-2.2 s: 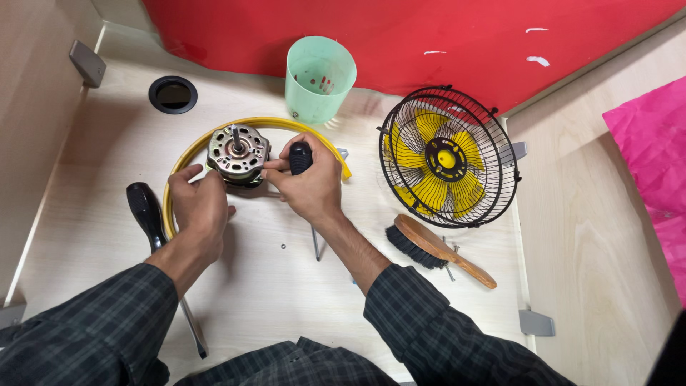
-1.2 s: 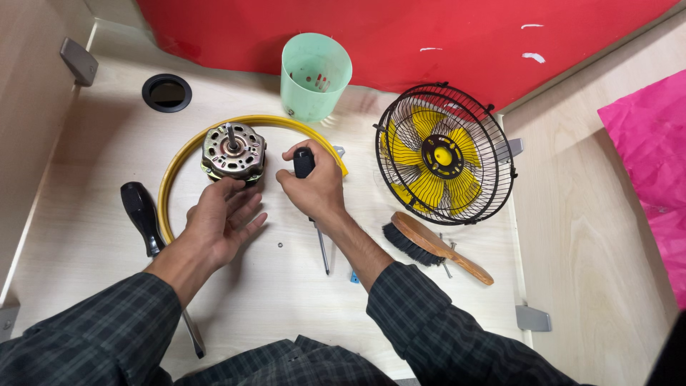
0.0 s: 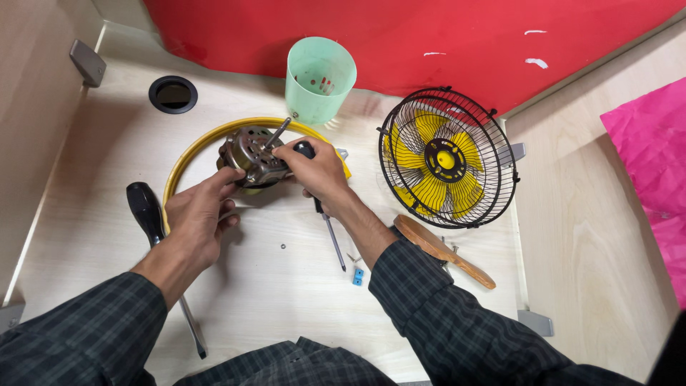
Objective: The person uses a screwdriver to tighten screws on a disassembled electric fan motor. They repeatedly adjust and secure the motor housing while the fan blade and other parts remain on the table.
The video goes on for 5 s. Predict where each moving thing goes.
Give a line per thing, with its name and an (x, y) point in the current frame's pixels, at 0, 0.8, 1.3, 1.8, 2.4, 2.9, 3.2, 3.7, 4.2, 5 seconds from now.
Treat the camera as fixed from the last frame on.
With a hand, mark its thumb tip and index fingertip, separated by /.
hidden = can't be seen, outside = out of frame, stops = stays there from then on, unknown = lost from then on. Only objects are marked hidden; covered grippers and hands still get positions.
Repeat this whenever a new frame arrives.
metal fan motor: (253, 158) (271, 165) (270, 167) (269, 167) (272, 165) stops
small black-handled Phillips screwdriver: (323, 208) (331, 225) (329, 236) (330, 228) (324, 225) stops
small metal nut: (283, 246) (283, 246) (283, 246) (282, 243) (273, 219) (264, 195) (259, 180) hidden hidden hidden
left hand: (242, 176)/(235, 186) (268, 175)/(246, 178) (231, 201)/(244, 204) (275, 247)/(277, 242) (252, 203)/(251, 197) (256, 182)/(254, 184) (259, 187)/(253, 181) (255, 181)/(254, 180) stops
right hand: (279, 152)/(282, 156) (300, 170)/(299, 175) (302, 182)/(301, 185) (276, 192)/(289, 189) (277, 187)/(285, 188) stops

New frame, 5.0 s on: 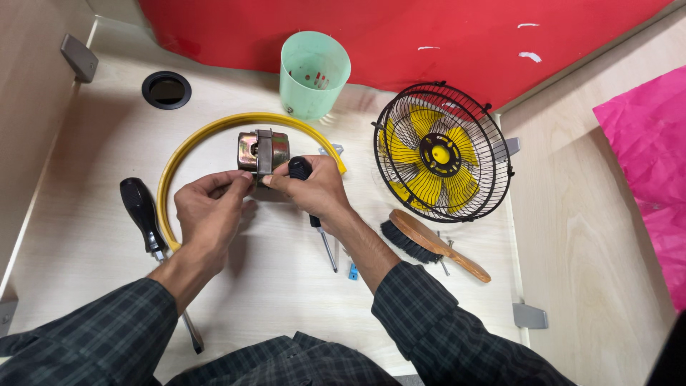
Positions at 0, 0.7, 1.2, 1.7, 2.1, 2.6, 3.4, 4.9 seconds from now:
small black-handled Phillips screwdriver: (315, 218) (315, 217) (315, 218) (315, 217) (314, 217) (315, 217) (315, 218) (298, 171)

